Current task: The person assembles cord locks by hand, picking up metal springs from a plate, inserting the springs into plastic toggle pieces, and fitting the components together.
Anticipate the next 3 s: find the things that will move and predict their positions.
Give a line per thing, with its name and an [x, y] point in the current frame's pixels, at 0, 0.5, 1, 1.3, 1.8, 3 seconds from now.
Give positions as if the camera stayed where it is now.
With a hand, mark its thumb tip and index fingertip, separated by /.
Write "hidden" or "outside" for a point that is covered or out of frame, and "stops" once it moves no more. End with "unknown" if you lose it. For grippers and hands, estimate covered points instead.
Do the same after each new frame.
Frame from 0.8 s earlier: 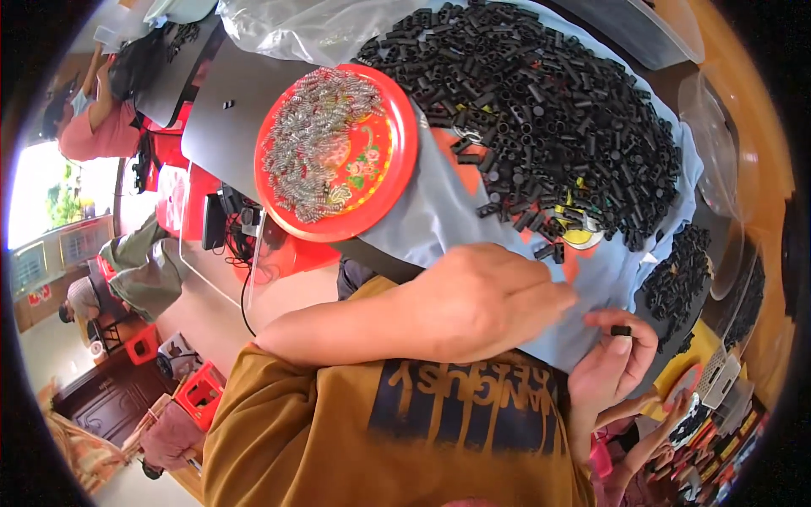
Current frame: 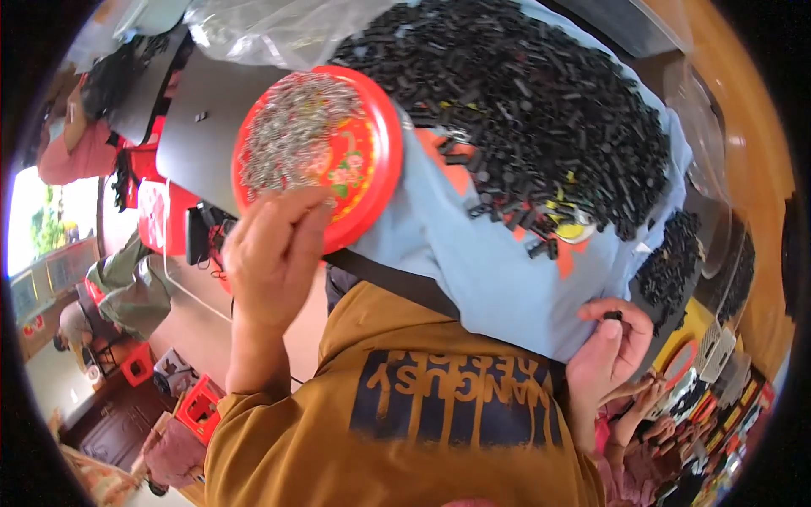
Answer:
black plastic toggle piece: [613, 316] [613, 319] [611, 319] [568, 328] [531, 309] [530, 308]
left hand: [316, 205]/[316, 192] [305, 207]/[302, 197] [320, 201]/[317, 192] [382, 253]/[391, 245] [481, 307]/[509, 303] [499, 307]/[526, 292]
right hand: [612, 326]/[619, 308] [612, 331]/[622, 311] [608, 329]/[620, 312] [555, 341]/[575, 316] [524, 326]/[536, 305] [516, 323]/[537, 300]

